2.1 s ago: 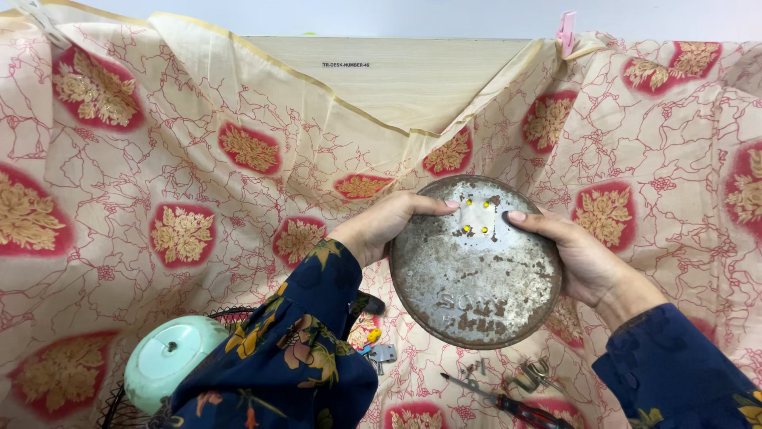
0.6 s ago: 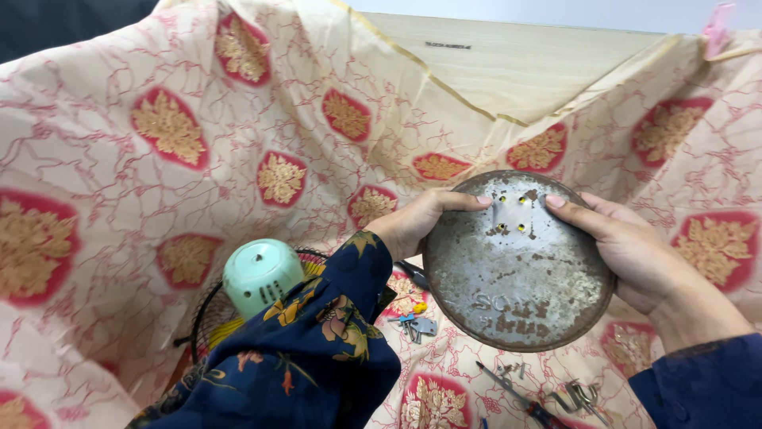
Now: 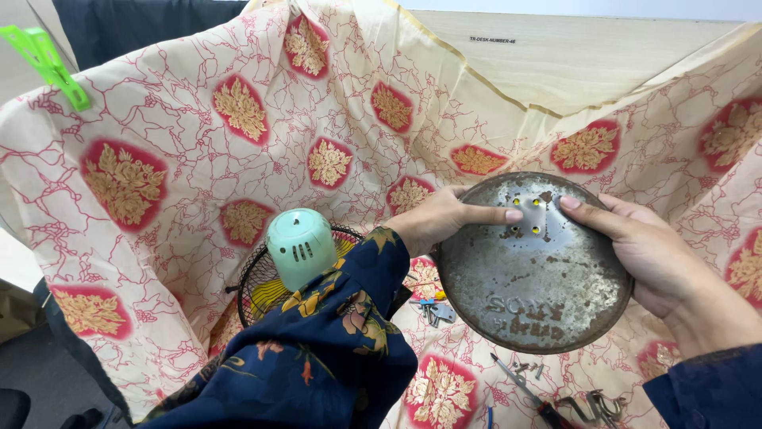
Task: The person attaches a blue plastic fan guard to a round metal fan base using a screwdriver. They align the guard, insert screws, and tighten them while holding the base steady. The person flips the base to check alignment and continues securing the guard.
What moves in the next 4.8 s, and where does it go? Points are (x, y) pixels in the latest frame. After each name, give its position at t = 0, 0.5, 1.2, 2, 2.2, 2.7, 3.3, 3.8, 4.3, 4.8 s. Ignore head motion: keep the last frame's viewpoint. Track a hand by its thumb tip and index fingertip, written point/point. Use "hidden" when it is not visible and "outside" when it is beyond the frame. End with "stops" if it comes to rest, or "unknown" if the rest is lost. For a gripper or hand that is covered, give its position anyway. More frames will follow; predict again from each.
round rusty metal fan base: (535, 262) (542, 257) (551, 255) (538, 252) (532, 254) (533, 253) (533, 252) (533, 254) (533, 254) (532, 261)
left hand: (512, 219)/(509, 208) (524, 211)/(518, 216) (533, 209)/(532, 210) (533, 217)/(526, 206) (530, 223)/(523, 206) (527, 221)/(521, 208) (524, 222)/(518, 211) (523, 225)/(518, 211) (525, 223)/(520, 206) (529, 230)/(516, 210)
right hand: (570, 202)/(552, 208) (578, 196)/(555, 208) (575, 197)/(559, 204) (626, 328)/(616, 331) (591, 364)/(584, 358) (549, 382)/(549, 378) (557, 390)/(557, 387) (541, 378)/(544, 368) (607, 292)/(606, 288) (559, 219)/(561, 212)

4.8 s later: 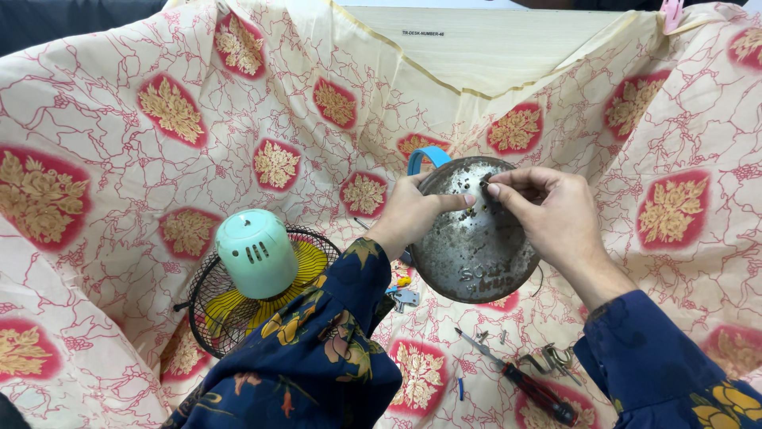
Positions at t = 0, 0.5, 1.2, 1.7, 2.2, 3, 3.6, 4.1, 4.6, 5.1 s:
round rusty metal fan base: (475, 230) (474, 233) (472, 233) (473, 235) (476, 231) (469, 223) (438, 205) (440, 217) stops
curved blue plastic fan guard: (429, 154) (430, 154) (429, 149) (433, 149) (435, 149) (421, 150) (385, 130) (387, 135) stops
red and black screwdriver: (512, 373) (512, 373) (512, 373) (512, 373) (512, 373) (557, 319) (557, 227) (532, 217) (524, 218) (518, 225)
small metal screw: (486, 186) (479, 188) (481, 188) (487, 186) (489, 184) (476, 175) (463, 180) (450, 180) (452, 179) (454, 188)
left hand: (469, 201)/(456, 184) (470, 205)/(458, 188) (469, 206)/(461, 181) (472, 209)/(465, 186) (470, 206)/(464, 185) (460, 201)/(448, 181) (435, 183)/(417, 162) (439, 195)/(425, 175) (441, 196)/(422, 174) (442, 203)/(422, 178)
right hand: (495, 188)/(496, 181) (486, 188)/(488, 182) (489, 189)/(496, 191) (500, 185)/(505, 187) (510, 350)/(516, 342) (551, 320)/(550, 320) (554, 247)/(564, 217) (538, 232)/(547, 213) (532, 253)/(540, 222) (527, 255)/(541, 229)

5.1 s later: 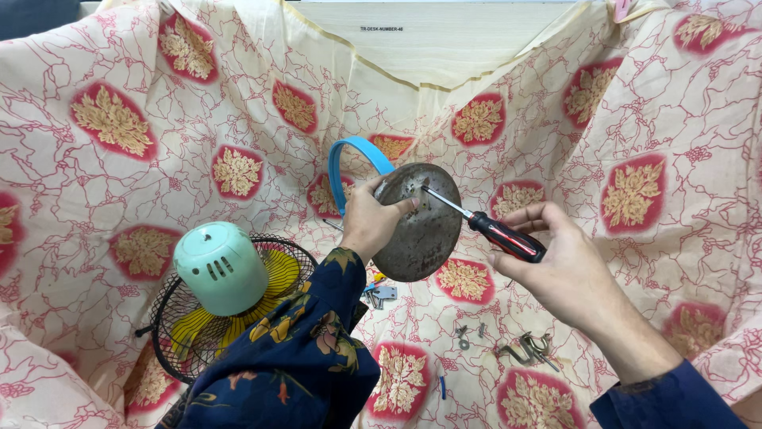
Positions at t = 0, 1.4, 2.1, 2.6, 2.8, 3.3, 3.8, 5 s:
red and black screwdriver: (482, 224) (491, 228) (489, 237) (496, 233) (490, 238) (494, 239) (498, 237) (498, 234)
small metal screw: (425, 188) (430, 194) (434, 198) stops
left hand: (415, 204)/(393, 181) (416, 212)/(413, 189) (420, 219)/(420, 195) (418, 224)/(418, 197) stops
right hand: (498, 249)/(509, 222) (506, 250)/(510, 237) (501, 246)/(500, 239) (506, 249)/(509, 238) (497, 252)/(507, 245) (502, 248)/(509, 245) (518, 235)/(516, 236) (515, 240)/(514, 239)

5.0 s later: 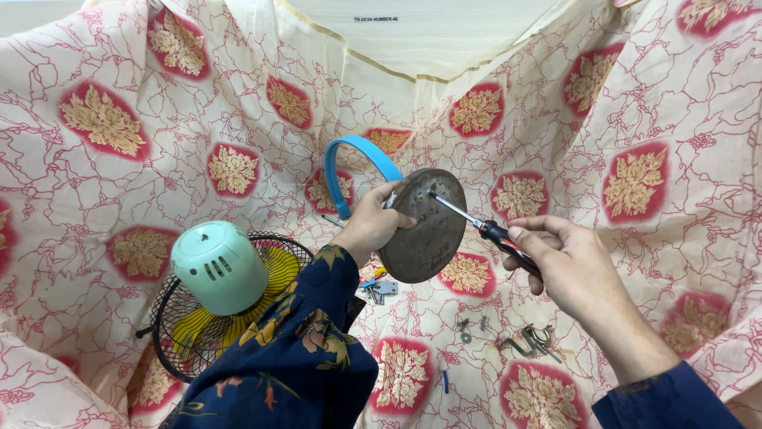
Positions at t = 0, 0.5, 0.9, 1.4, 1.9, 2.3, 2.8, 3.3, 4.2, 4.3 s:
right hand: (513, 232)/(512, 231) (508, 238)/(511, 239) (506, 250)/(516, 235) (501, 267)/(513, 237) (504, 255)/(516, 239) (517, 250)/(522, 233) (503, 261)/(515, 247) (530, 246)/(514, 250) (501, 259)/(514, 243) (497, 266)/(513, 241)

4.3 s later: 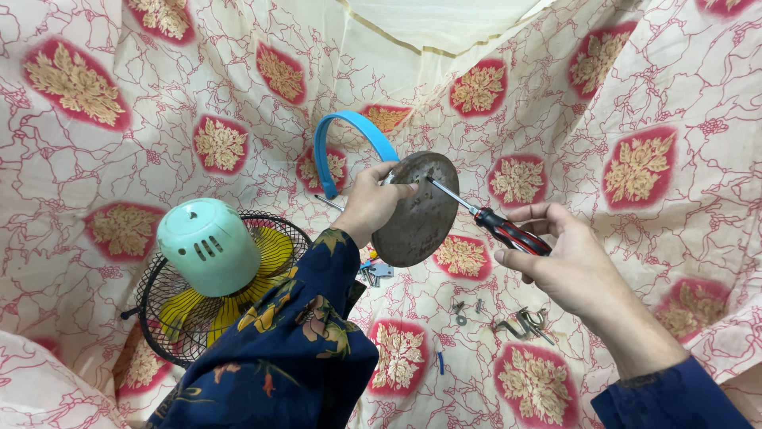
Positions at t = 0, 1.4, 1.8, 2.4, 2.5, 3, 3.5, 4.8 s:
curved blue plastic fan guard: (350, 117) (356, 113) (352, 114) (345, 120) (343, 122) (343, 118) (337, 118) (333, 122)
right hand: (497, 247)/(514, 222) (499, 243)/(499, 236) (512, 250)/(521, 229) (503, 252)/(516, 226) (508, 247)/(515, 228) (502, 243)/(509, 236) (508, 235)/(506, 241) (502, 245)/(508, 232)

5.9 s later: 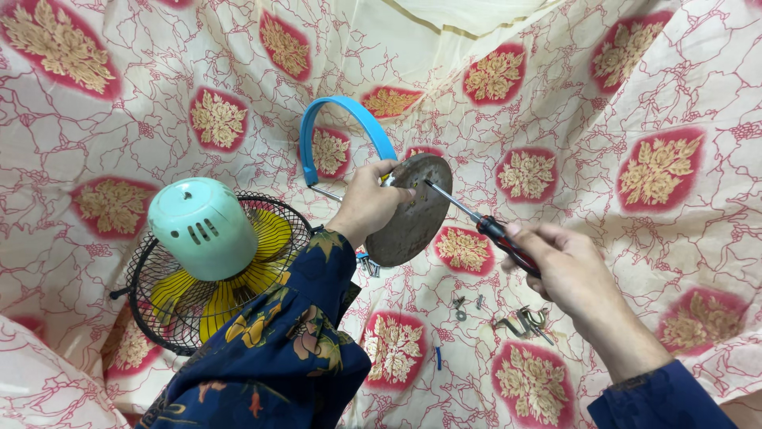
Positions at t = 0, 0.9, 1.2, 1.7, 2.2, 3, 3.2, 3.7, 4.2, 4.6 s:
round rusty metal fan base: (410, 210) (405, 207) (407, 208) (409, 218) (412, 228) (416, 230) (415, 238) (420, 261) stops
curved blue plastic fan guard: (342, 101) (341, 102) (342, 103) (354, 106) (359, 110) (365, 116) (370, 120) (379, 137) (377, 135) (383, 137)
red and black screwdriver: (489, 226) (477, 226) (478, 230) (520, 233) (474, 201) (486, 231) (527, 252) (487, 302) (509, 289) (478, 292)
left hand: (414, 194)/(411, 174) (408, 189)/(406, 167) (410, 191)/(407, 170) (411, 198)/(412, 180) (418, 210)/(418, 191) (424, 213)/(425, 191) (422, 224)/(421, 199) (422, 243)/(427, 226) (428, 243)/(422, 229) (437, 242)/(429, 223)
right hand: (507, 236)/(509, 242) (482, 252)/(502, 231) (495, 239)/(490, 246) (488, 233)/(498, 244) (438, 206)/(455, 212) (463, 227)/(459, 233) (502, 249)/(499, 256) (464, 316)/(467, 312) (489, 300)/(489, 295) (458, 307)/(466, 305)

